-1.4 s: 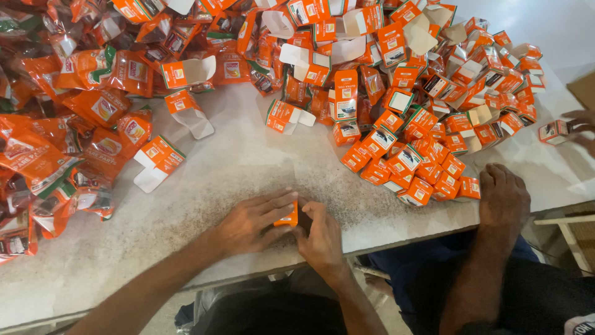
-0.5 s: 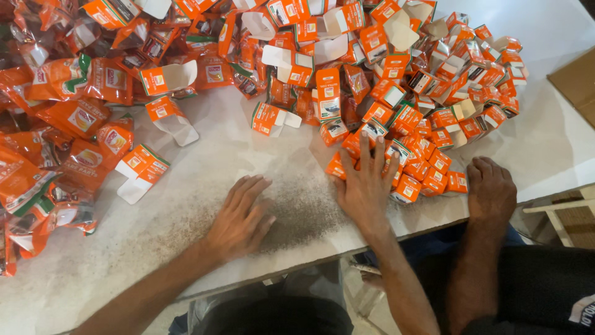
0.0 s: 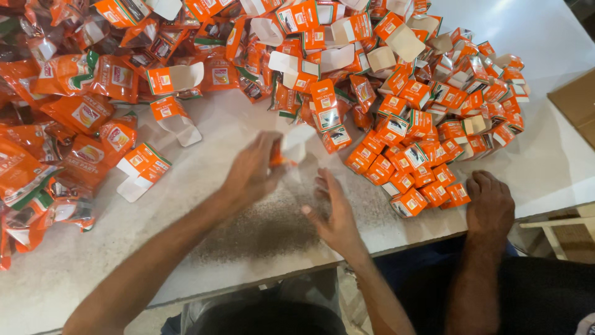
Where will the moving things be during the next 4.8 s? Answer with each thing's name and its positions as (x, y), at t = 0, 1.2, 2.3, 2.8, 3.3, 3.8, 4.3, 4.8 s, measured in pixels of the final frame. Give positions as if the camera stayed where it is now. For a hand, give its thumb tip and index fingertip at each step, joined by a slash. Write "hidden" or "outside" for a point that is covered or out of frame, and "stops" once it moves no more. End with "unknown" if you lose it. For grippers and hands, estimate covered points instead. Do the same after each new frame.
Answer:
small orange carton: (286, 150) (280, 217) (273, 210) (272, 214) (273, 215) (282, 216) (278, 215) (393, 139)
small orange carton: (324, 104) (324, 104) (324, 104) (324, 104) (324, 104) (324, 104) (324, 104) (305, 157)
orange plastic packet: hidden (274, 223) (269, 208) hidden hidden hidden hidden hidden
left hand: (285, 168)/(278, 140) (264, 237)/(264, 233) (270, 206)/(266, 202) (272, 209)/(274, 207) (266, 232)/(276, 214) (270, 231)/(272, 221) (263, 245)/(276, 223) (273, 169)/(280, 149)
right hand: (306, 204)/(322, 174) (277, 228)/(284, 202) (271, 231)/(276, 203) (271, 229)/(280, 209) (278, 229)/(292, 211) (276, 228)/(293, 210) (284, 227)/(288, 199) (301, 173)/(295, 148)

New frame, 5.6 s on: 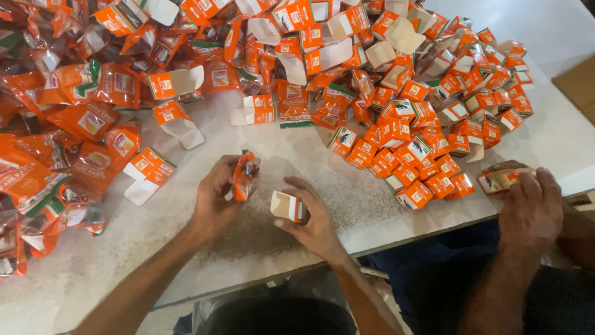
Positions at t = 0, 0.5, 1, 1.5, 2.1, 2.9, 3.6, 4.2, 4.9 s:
small orange carton: (289, 207) (297, 208) (291, 209) (286, 207) (286, 208) (295, 211) (373, 114) stops
small orange carton: (258, 109) (258, 109) (258, 109) (258, 109) (258, 109) (258, 109) (279, 134) (303, 199) (300, 196)
orange plastic packet: (245, 176) (287, 217) (289, 207) (283, 205) hidden hidden hidden hidden hidden
orange plastic packet: (293, 102) (293, 102) (293, 102) (293, 102) (293, 102) (293, 102) (293, 102) (307, 111) (293, 198)
left hand: (256, 188)/(250, 178) (282, 233)/(277, 217) (284, 222)/(291, 213) (291, 205)/(283, 201) (290, 203)/(291, 200) (278, 227)/(284, 221) (266, 131)/(268, 126) (294, 123)/(318, 108) (286, 218)/(294, 206)
right hand: (276, 223)/(285, 194) (286, 224)/(299, 200) (290, 230)/(297, 203) (286, 225)/(299, 200) (288, 223)/(295, 205) (291, 223)/(305, 202) (302, 182)/(340, 146) (299, 215)/(309, 182) (292, 222)/(303, 198)

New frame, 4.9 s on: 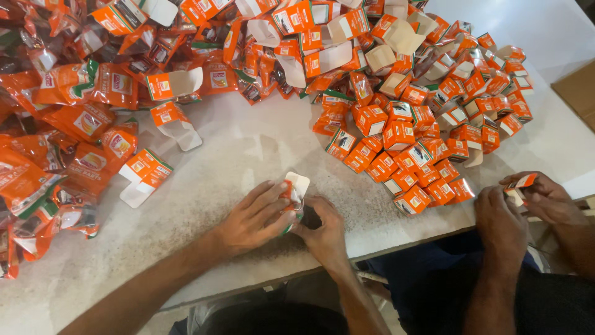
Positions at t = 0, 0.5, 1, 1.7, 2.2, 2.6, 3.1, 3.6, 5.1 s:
small orange carton: (297, 200) (296, 206) (289, 205) (290, 213) (290, 210) (362, 140) (368, 135) stops
small orange carton: (169, 117) (169, 117) (169, 117) (169, 117) (169, 117) (163, 121) (284, 207) (285, 200) (281, 204)
orange plastic packet: hidden hidden hidden hidden hidden hidden hidden (256, 83) (281, 204)
left hand: (283, 223)/(290, 211) (288, 209)/(285, 191) (286, 211)/(288, 201) (282, 225)/(294, 208) (274, 229)/(286, 220) (184, 140)/(168, 120) (272, 190)/(281, 181) (272, 108)/(265, 85) (283, 200)/(282, 196)
right hand: (289, 226)/(300, 203) (288, 226)/(301, 200) (289, 226)/(294, 201) (292, 222)/(310, 206) (289, 225)/(305, 198) (328, 168)/(374, 139) (285, 211)/(288, 179) (286, 218)/(296, 187) (279, 224)/(298, 196)

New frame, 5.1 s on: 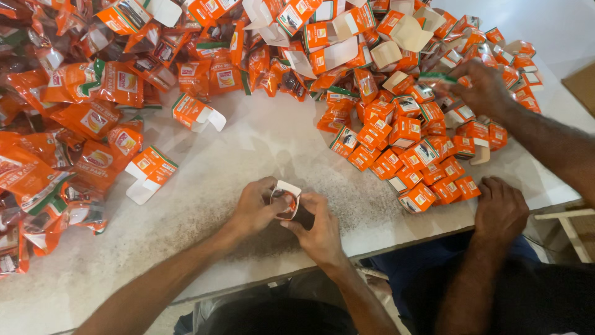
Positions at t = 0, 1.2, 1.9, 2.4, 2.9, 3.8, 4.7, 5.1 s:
small orange carton: (285, 202) (290, 208) (308, 177) (422, 92) stops
small orange carton: (192, 112) (192, 112) (192, 112) (286, 170) (285, 201) (291, 206) (282, 201) (285, 204)
orange plastic packet: (192, 78) (192, 78) (192, 78) (192, 78) (191, 88) (290, 209) (279, 201) hidden
left hand: (287, 198)/(287, 194) (279, 218)/(289, 206) (258, 203)/(261, 180) (276, 175)/(271, 164) (216, 103)/(203, 76) (280, 218)/(284, 204) (271, 193)/(279, 194) (278, 210)/(290, 191)
right hand: (283, 221)/(302, 194) (287, 219)/(304, 205) (310, 189)/(324, 160) (275, 195)/(303, 154) (283, 216)/(292, 185) (287, 218)/(291, 192) (284, 220)/(287, 198) (284, 220)/(289, 201)

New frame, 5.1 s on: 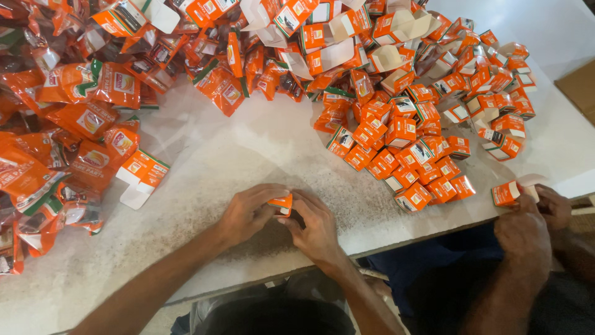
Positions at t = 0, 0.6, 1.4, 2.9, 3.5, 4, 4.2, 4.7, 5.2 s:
small orange carton: (282, 204) (283, 206) (342, 128) (342, 128) (342, 128) (342, 128) (342, 128) (342, 128) (364, 134)
small orange carton: (143, 171) (143, 171) (236, 203) (289, 197) (283, 196) (288, 202) (284, 205) (295, 208) hidden
orange plastic packet: (221, 87) (221, 87) (221, 87) (291, 198) (278, 195) hidden hidden hidden hidden
bunch of closed orange cartons: (412, 166) (412, 166) (412, 166) (412, 166) (412, 166) (412, 166) (412, 166) (412, 166) (422, 158)
left hand: (275, 209)/(287, 191) (277, 225)/(280, 213) (227, 212)/(241, 192) (285, 204)/(288, 197) (280, 201)/(286, 192) (278, 204)/(289, 188) (280, 221)/(288, 200) (267, 232)/(284, 217) (360, 172)/(353, 105)
right hand: (281, 219)/(286, 200) (282, 219)/(301, 203) (262, 217)/(273, 173) (283, 218)/(292, 194) (283, 216)/(288, 191) (282, 217)/(294, 201) (284, 216)/(303, 196) (285, 216)/(305, 196) (378, 196)/(456, 177)

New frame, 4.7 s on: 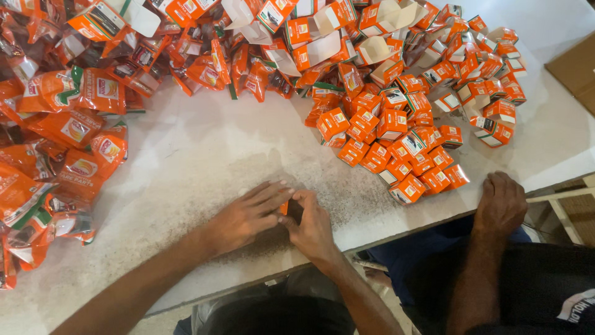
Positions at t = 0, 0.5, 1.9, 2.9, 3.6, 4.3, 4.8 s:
small orange carton: (332, 123) (354, 128) hidden hidden hidden hidden hidden
small orange carton: hidden hidden hidden (206, 168) (276, 207) (276, 222) (272, 217)
orange plastic packet: hidden hidden hidden hidden (264, 164) (271, 228) (271, 216)
bunch of closed orange cartons: (404, 157) (413, 150) (460, 87) stops
bunch of open orange cartons: (293, 28) (293, 28) (292, 57) (214, 88) stops
left hand: (260, 232)/(276, 216) (352, 166)/(341, 99) (294, 40)/(284, 33) (207, 179)/(191, 151) (259, 174)/(267, 158) (267, 241)/(269, 217) (274, 219)/(261, 197)
right hand: (278, 215)/(297, 195) (370, 190)/(447, 167) (314, 85)/(323, 62) (279, 189)/(281, 160) (280, 223)/(287, 193) (281, 239)/(279, 208) (275, 239)/(283, 208)

